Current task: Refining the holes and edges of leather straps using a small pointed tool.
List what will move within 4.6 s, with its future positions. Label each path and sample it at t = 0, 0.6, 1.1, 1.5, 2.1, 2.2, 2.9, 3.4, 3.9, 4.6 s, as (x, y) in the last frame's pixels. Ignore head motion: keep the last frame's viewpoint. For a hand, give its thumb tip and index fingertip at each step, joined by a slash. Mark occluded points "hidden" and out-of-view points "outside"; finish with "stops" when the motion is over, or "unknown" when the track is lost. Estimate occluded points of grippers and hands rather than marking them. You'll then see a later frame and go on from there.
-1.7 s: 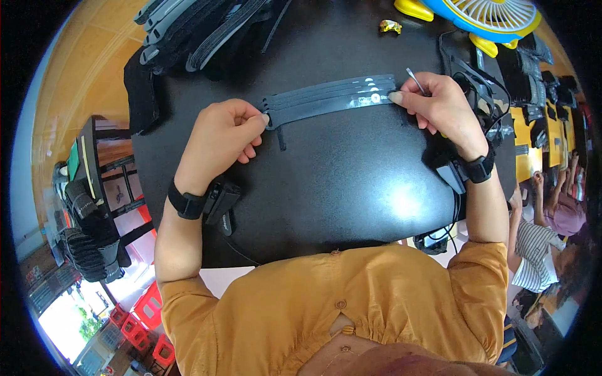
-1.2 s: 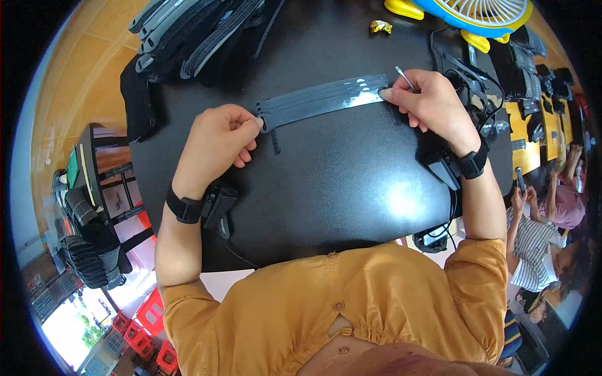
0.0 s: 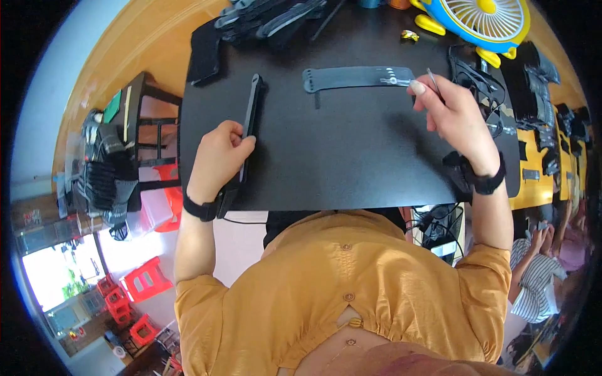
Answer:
small yellow-handled screwdriver: (439, 95) (335, 155) (333, 156) (308, 167) (308, 174) (307, 174) (307, 172) (313, 178) (309, 179) hidden
stack of dark gray straps: (250, 122) (298, 171) (268, 172) (255, 154) (259, 151) (258, 152) (255, 156) stops
left hand: (253, 140)/(238, 134) (291, 180)/(316, 175) (292, 183)/(313, 171) (273, 155)/(289, 144) (273, 154)/(293, 142) (273, 154)/(292, 142) (276, 156)/(292, 147) (279, 160)/(293, 151) (287, 163)/(297, 153) (280, 158)/(295, 155)
right hand: (416, 87)/(414, 93) (308, 152)/(304, 156) (305, 146)/(307, 144) (317, 177)/(315, 170) (319, 181)/(313, 173) (319, 182)/(313, 174) (323, 180)/(314, 172) (328, 184)/(317, 176) (333, 186)/(319, 180) (320, 181)/(298, 168)

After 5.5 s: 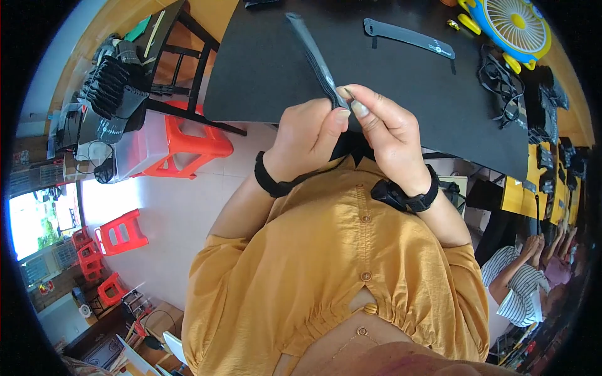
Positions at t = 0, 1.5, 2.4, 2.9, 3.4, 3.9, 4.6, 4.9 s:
small yellow-handled screwdriver: (351, 96) (368, 104) (376, 89) (354, 111) (399, 63) (365, 107) (381, 111) (396, 107)
stack of dark gray straps: (318, 64) (302, 80) (322, 67) (299, 58) (349, 82) (345, 72) (361, 75) (352, 105)
dark gray strap with white logo: hidden hidden (339, 95) (311, 81) (363, 77) (340, 89) (360, 84) (381, 79)
left hand: (340, 106)/(337, 120) (339, 111)/(331, 128) (340, 122)/(333, 138) (322, 103)/(333, 101) (343, 142)/(348, 143) (334, 83)/(344, 80) (345, 91)/(351, 94) (361, 107)/(361, 105)
right hand: (354, 112)/(344, 91) (341, 97)/(341, 96) (349, 81)/(345, 83) (330, 101)/(323, 84) (378, 38)/(370, 49) (342, 103)/(336, 80) (351, 106)/(343, 82) (388, 75)/(372, 83)

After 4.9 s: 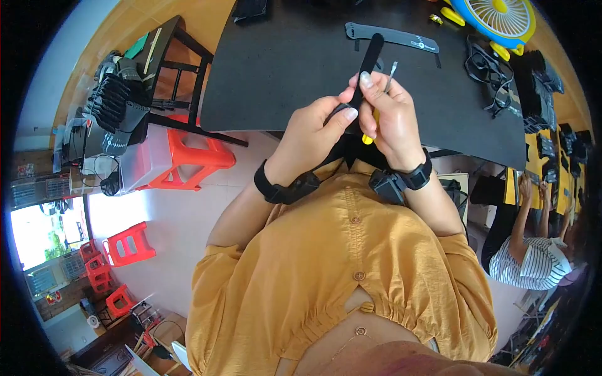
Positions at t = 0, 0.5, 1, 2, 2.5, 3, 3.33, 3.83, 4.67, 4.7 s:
small yellow-handled screwdriver: (380, 105) (461, 86) (510, 98) (441, 111) (465, 79) (459, 67) stops
stack of dark gray straps: (342, 109) (355, 93) (298, 84) (312, 16) stops
dark gray strap with white logo: (363, 80) (443, 66) (500, 73) (397, 68) (394, 56) (398, 53) (393, 52) stops
left hand: (347, 109)/(349, 108) (341, 106)/(333, 105) (293, 101)/(294, 106) (351, 76)/(351, 82) (354, 62)/(354, 66) (361, 49)/(361, 51) (351, 45)/(345, 51) (351, 44)/(341, 50) stops
right hand: (369, 75)/(355, 85) (476, 57)/(464, 49) (530, 83)/(520, 72) (442, 77)/(440, 73) (449, 68)/(444, 67) (439, 63)/(435, 59) (441, 63)/(441, 72) (440, 64)/(443, 71) (436, 61)/(440, 71) (436, 61)/(440, 70)

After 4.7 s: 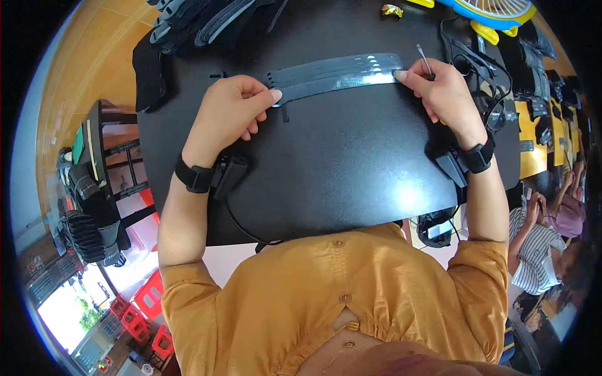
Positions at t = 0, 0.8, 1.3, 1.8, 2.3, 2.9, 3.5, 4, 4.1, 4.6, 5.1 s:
small yellow-handled screwdriver: (432, 80) (449, 106) (389, 191) (318, 208) (312, 194) (298, 183) (283, 231) (294, 219) (294, 220) (295, 213) (300, 202)
stack of dark gray straps: (217, 76) (217, 76) (206, 150) (280, 191) (277, 181) (227, 176) (216, 182) (240, 171) (244, 172) (226, 170) (225, 170)
left hand: (278, 94)/(267, 103) (215, 112)/(202, 110) (210, 170)/(202, 162) (274, 210)/(289, 201) (289, 233)/(298, 214) (260, 220)/(270, 195) (237, 218)/(255, 190) (249, 202)/(273, 181) (250, 202)/(276, 180) (259, 202)/(272, 175) (249, 204)/(268, 177)
right hand: (401, 75)/(408, 82) (434, 63)/(421, 69) (364, 162)/(350, 170) (283, 213)/(281, 206) (273, 206)/(289, 193) (285, 191)/(291, 192) (289, 240)/(292, 231) (307, 224)/(302, 222) (309, 224)/(303, 221) (314, 217)/(308, 217) (312, 214)/(305, 204)

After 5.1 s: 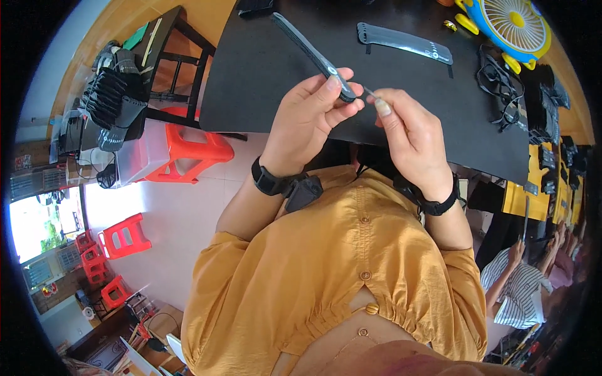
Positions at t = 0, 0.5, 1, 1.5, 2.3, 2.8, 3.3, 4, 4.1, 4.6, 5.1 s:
small yellow-handled screwdriver: (373, 95) (364, 106) (362, 108) (360, 109) (353, 112) (346, 117) (337, 109) (362, 117) (362, 119) (358, 113) (365, 112)
stack of dark gray straps: (315, 56) (324, 59) (311, 58) (302, 58) (312, 65) (317, 65) (314, 76) (308, 79) (306, 80) (304, 88) (304, 89)
left hand: (330, 81)/(348, 75) (329, 79)/(352, 76) (332, 84)/(347, 77) (333, 88)/(342, 78) (328, 88)/(341, 88) (336, 106)/(325, 118) (319, 103)/(318, 127) (320, 107)/(319, 132) (322, 108)/(320, 133) (327, 113)/(324, 137) (330, 111)/(328, 135)
right hand: (379, 108)/(374, 100) (375, 117)/(370, 109) (377, 120)/(369, 111) (376, 121)/(368, 113) (371, 121)/(346, 97) (361, 121)/(339, 105) (347, 121)/(331, 104) (334, 110)/(331, 101) (335, 110)/(331, 101) (339, 105)/(338, 104) (340, 104)/(338, 101)

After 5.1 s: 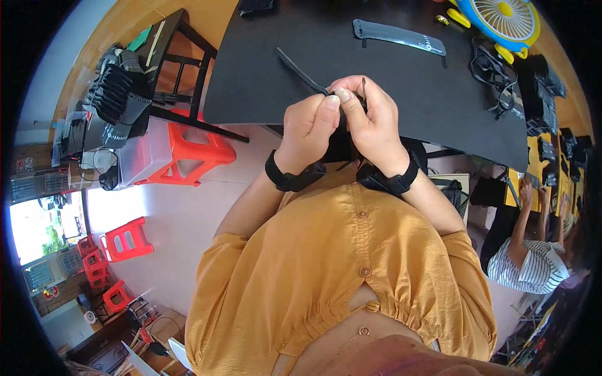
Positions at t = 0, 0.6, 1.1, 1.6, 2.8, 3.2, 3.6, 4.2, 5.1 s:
small yellow-handled screwdriver: (364, 100) (366, 84) (416, 57) (378, 102) (430, 132) (414, 129) (449, 112) (466, 78) (467, 73)
stack of dark gray straps: (306, 77) (314, 58) (364, 80) (352, 71) (305, 57) stops
dark gray strap with white logo: hidden (327, 81) (375, 68) (353, 91) (403, 115) (381, 110) (380, 93) (396, 56) (400, 56)
left hand: (331, 99)/(330, 123) (329, 90)/(331, 103) (343, 130)/(344, 139) (343, 86)/(349, 74) (338, 90)/(336, 70) (354, 123)/(350, 122) (343, 92)/(343, 95) (355, 45)/(347, 53) (359, 46)/(346, 52)
right hand: (340, 92)/(338, 90) (341, 80)/(336, 76) (397, 31)/(382, 31) (346, 97)/(338, 86) (440, 99)/(421, 97) (420, 94)/(396, 90) (435, 90)/(428, 88) (443, 70)/(444, 74) (447, 65)/(448, 72)

